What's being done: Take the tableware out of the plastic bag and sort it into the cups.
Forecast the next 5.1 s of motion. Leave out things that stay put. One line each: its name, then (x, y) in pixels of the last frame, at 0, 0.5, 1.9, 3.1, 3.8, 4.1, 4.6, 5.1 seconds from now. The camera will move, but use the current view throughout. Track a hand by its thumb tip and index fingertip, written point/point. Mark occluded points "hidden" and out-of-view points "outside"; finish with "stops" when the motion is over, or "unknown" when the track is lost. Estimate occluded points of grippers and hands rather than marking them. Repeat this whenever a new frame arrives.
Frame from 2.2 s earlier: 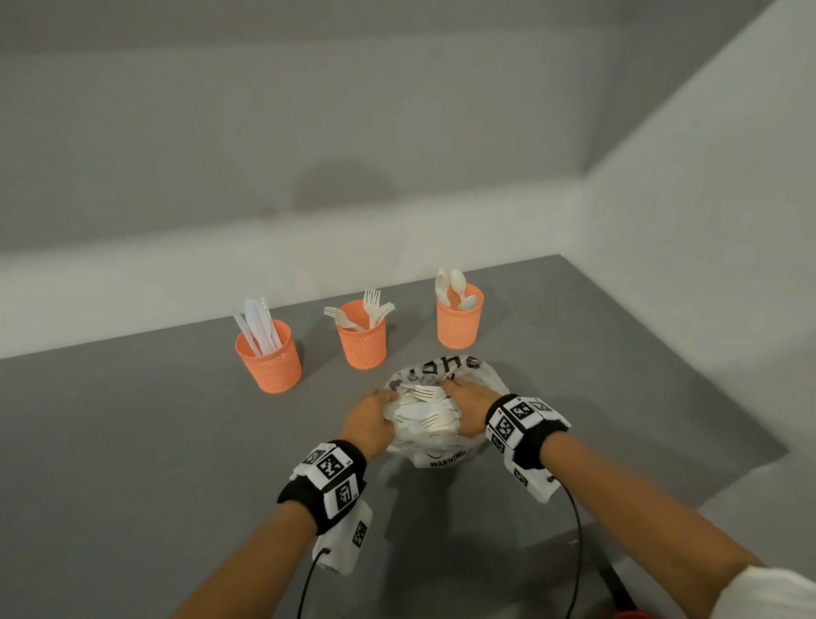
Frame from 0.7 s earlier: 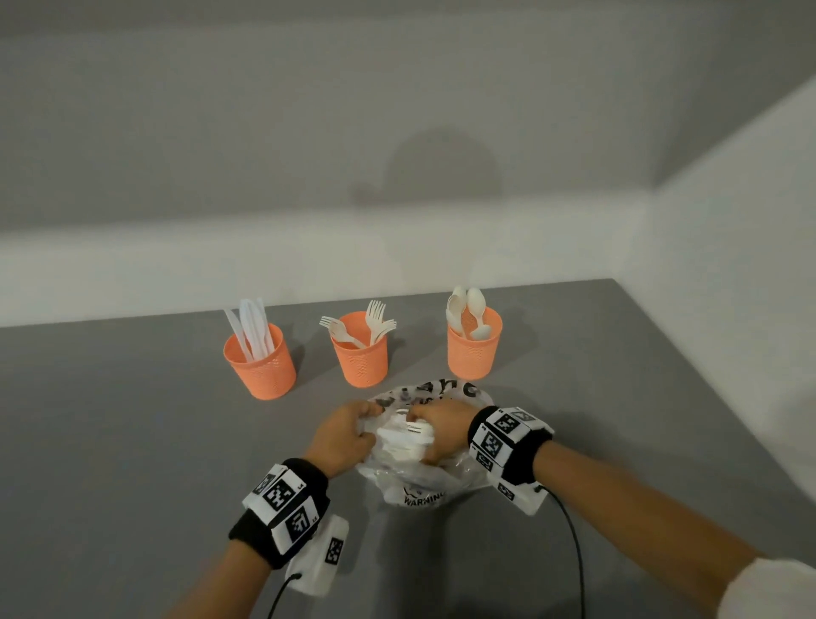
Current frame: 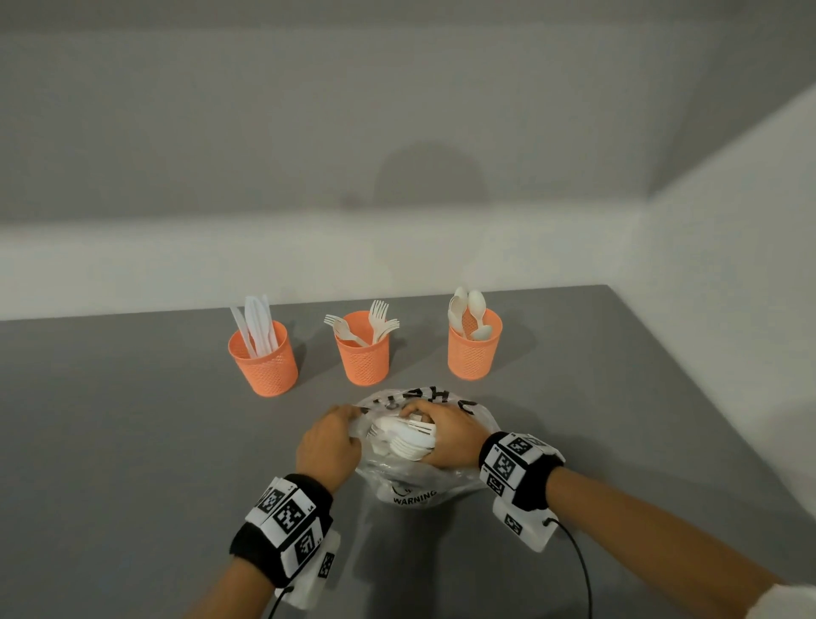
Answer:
printed plastic bag: (421, 452) (426, 449) (451, 435) stops
bunch of white plastic cutlery: (405, 438) (410, 431) (424, 294) (355, 327) (342, 341) stops
white plastic knife: hidden hidden hidden hidden hidden hidden (318, 349) (279, 323)
left hand: (345, 436)/(359, 406) (357, 430)/(368, 404) (361, 351)/(393, 371) (377, 362)/(372, 368) (317, 305)/(312, 302) (316, 311)/(305, 304) (309, 317)/(302, 335) (244, 291)/(235, 282)
right hand: (409, 462)/(402, 416) (422, 454)/(425, 418) (397, 277)/(403, 283) (320, 339)/(316, 349) (310, 352)/(320, 352) (309, 367)/(318, 366) (310, 348)/(308, 341) (319, 330)/(318, 348)

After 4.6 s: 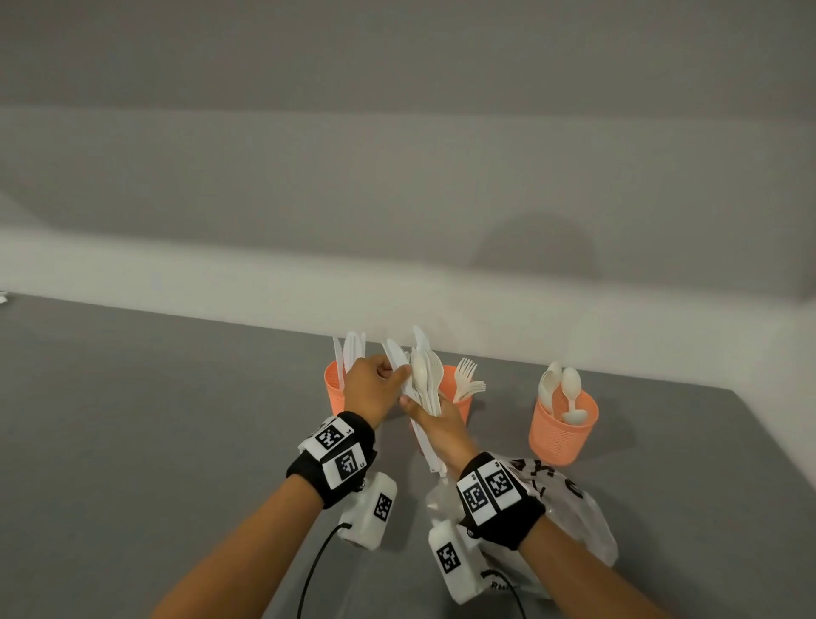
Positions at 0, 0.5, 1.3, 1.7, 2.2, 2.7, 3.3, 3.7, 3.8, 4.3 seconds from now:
white plastic knife: (408, 396) (375, 362) (359, 354) hidden hidden hidden hidden hidden hidden hidden
white plastic knife: hidden hidden hidden hidden (416, 376) (412, 373) (360, 329) (346, 334) (351, 339) hidden
left hand: (405, 363)/(396, 379) (353, 328)/(347, 318) (361, 340)/(354, 325) (426, 356)/(431, 373) (408, 337)/(420, 349) (401, 339)/(406, 347) (346, 298)/(327, 274) (349, 323)/(336, 284) (352, 332)/(343, 294) (368, 346)/(356, 327)
right hand: (402, 393)/(402, 386) (410, 377)/(406, 393) (407, 407)/(392, 396) (398, 411)/(391, 408) (406, 393)/(400, 399) (420, 382)/(404, 388) (420, 382)/(411, 395) (432, 376)/(414, 389) (441, 372)/(417, 387) (431, 376)/(420, 383)

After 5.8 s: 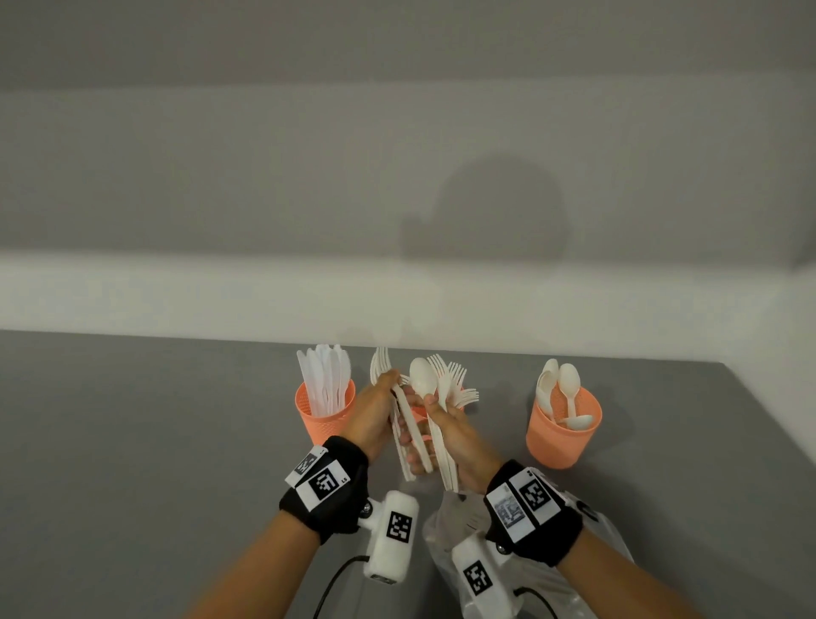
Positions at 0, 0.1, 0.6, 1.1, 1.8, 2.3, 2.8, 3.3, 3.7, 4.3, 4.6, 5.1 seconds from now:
printed plastic bag: (528, 556) (528, 556) (528, 556) (528, 556) (528, 556) (528, 556) (528, 556) (528, 556) (519, 562) (412, 548) (315, 547) (310, 544)
bunch of white plastic cutlery: (437, 421) (443, 416) (438, 392) hidden hidden hidden hidden hidden hidden hidden hidden hidden
few white plastic forks: (399, 410) (392, 403) (403, 392) (422, 413) (405, 335) (436, 364) (431, 379) (427, 393) stops
white plastic spoon: (428, 403) (436, 398) (439, 385) (455, 389) (647, 342) (593, 387) (572, 388) (594, 402) stops
bunch of white plastic cutlery: hidden hidden hidden hidden hidden hidden hidden hidden hidden (394, 526) (298, 536) (296, 521)
left hand: (398, 368)/(419, 392) (385, 367)/(411, 385) (437, 376)/(440, 385) (434, 363)/(443, 390) (415, 298)/(412, 302) (434, 325)/(436, 341) (446, 367)/(451, 354) (496, 398)/(501, 404) (475, 536)/(492, 495) (338, 536)/(374, 493) (232, 551)/(266, 500) (232, 553)/(264, 499)
right hand: (423, 389)/(396, 407) (430, 386)/(408, 395) (428, 393)/(435, 389) (453, 387)/(447, 394) (627, 347)/(639, 333) (581, 381)/(586, 374) (575, 383)/(567, 376) (515, 466)/(508, 465) (520, 568)/(514, 517) (423, 550)/(395, 496) (334, 543)/(312, 503) (331, 536)/(336, 516)

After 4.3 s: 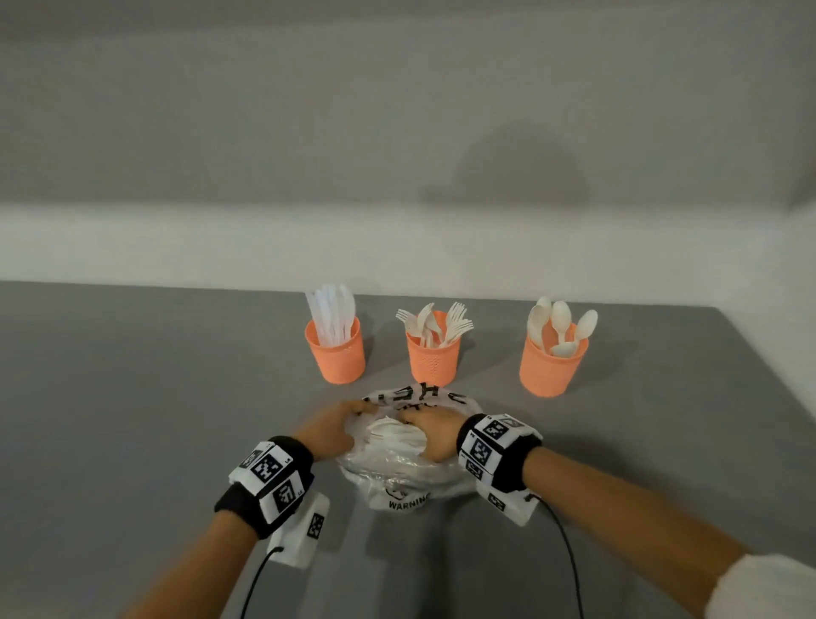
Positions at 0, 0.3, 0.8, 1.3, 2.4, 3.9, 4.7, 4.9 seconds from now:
printed plastic bag: (408, 449) (324, 448) (319, 446) (323, 442) (319, 433) stops
bunch of white plastic cutlery: (394, 437) (310, 444) (308, 433) (317, 416) (457, 325) (488, 332) (469, 336) (456, 336)
left hand: (344, 440)/(376, 409) (254, 449)/(281, 413) (254, 452)/(279, 413) (259, 437)/(284, 403) (426, 356)/(462, 366) (494, 312)/(480, 297) (478, 283)/(477, 288) (442, 273)/(440, 289)
right hand: (418, 454)/(395, 414) (341, 449)/(322, 419) (339, 444)/(343, 430) (332, 437)/(334, 418) (431, 321)/(434, 326) (469, 329)/(468, 338) (442, 329)/(443, 343) (431, 325)/(429, 335)

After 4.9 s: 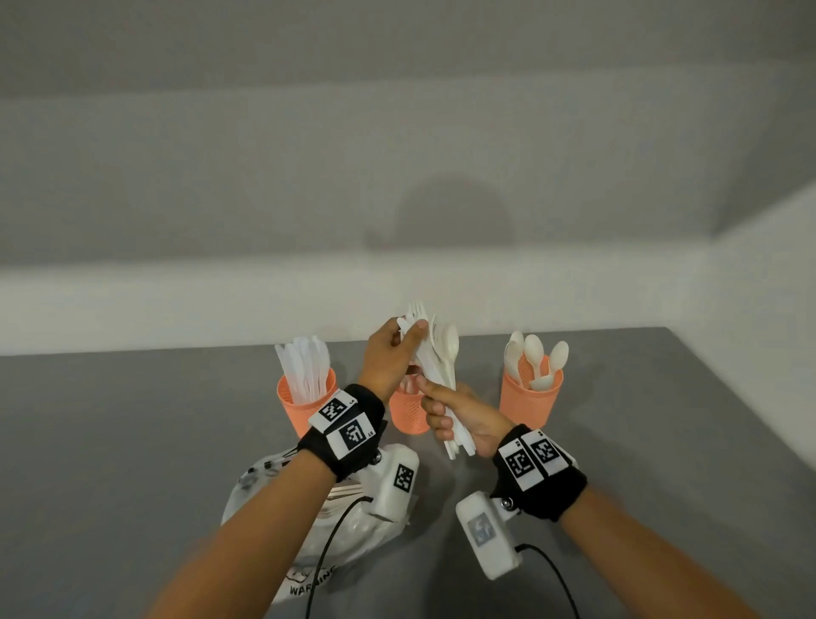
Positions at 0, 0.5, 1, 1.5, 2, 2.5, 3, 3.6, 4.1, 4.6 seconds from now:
bunch of white plastic cutlery: (441, 383) (436, 378) (420, 384) (411, 390) (415, 397) (398, 400) (422, 402) (424, 393) (438, 393) (439, 395)
few white plastic knives: (431, 373) (414, 383) (364, 363) (291, 359) hidden hidden hidden hidden hidden hidden
white plastic knife: hidden hidden hidden hidden hidden hidden (408, 375) (365, 341) (293, 354) hidden
left hand: (421, 320)/(421, 336) (390, 326)/(393, 331) (342, 314)/(330, 308) (290, 333)/(279, 322) (345, 326)/(331, 323) (408, 370)/(398, 357) (404, 336)/(406, 351) (335, 300)/(327, 295) (284, 326)/(277, 309) (321, 340)/(321, 327)
right hand: (416, 374)/(414, 385) (416, 364)/(410, 391) (408, 370)/(396, 384) (396, 383)/(387, 391) (388, 393)/(404, 407) (377, 410)/(374, 399) (408, 377)/(388, 395) (410, 365)/(398, 385) (426, 374)/(403, 379) (429, 377)/(409, 385)

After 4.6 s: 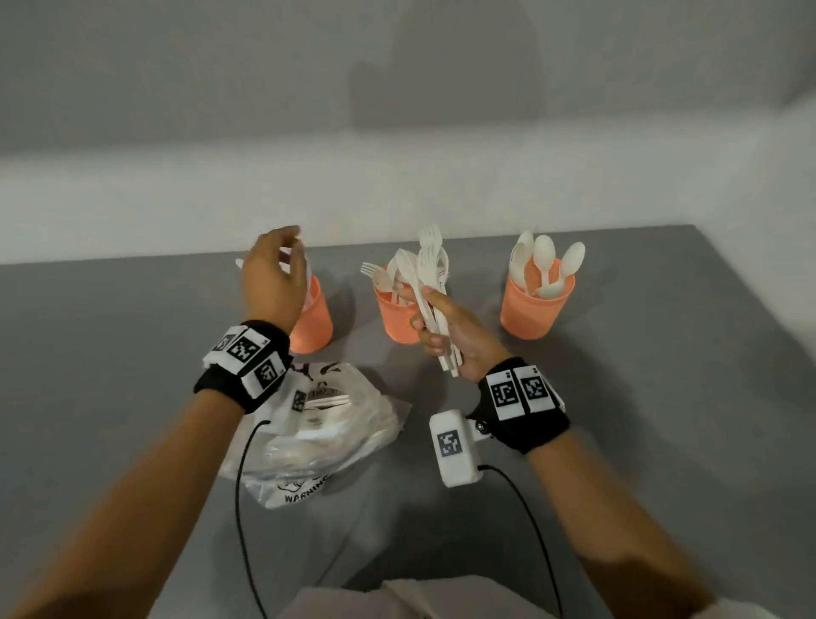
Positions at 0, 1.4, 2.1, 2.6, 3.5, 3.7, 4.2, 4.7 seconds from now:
bunch of white plastic cutlery: (433, 306) (446, 323) (454, 324) (483, 298) (494, 296) (490, 296) hidden hidden
few white plastic forks: hidden (432, 297) (390, 293) (403, 231) (418, 256) (456, 292) (416, 246) (399, 237)
white plastic spoon: hidden hidden (448, 320) (473, 292) (487, 294) (491, 298) (542, 279) (590, 215)
left hand: (294, 244)/(294, 229) (436, 303)/(427, 308) (376, 261)/(378, 266) (439, 206)/(429, 214) (439, 228)/(440, 255) (498, 285)/(488, 287) (400, 196)/(408, 219) (406, 197)/(394, 197)
right hand: (423, 287)/(400, 296) (442, 314)/(425, 338) (454, 321)/(436, 328) (480, 295)/(460, 296) (488, 293)/(474, 305) (484, 300)/(471, 298) (519, 275)/(512, 285) (569, 227)/(561, 217)

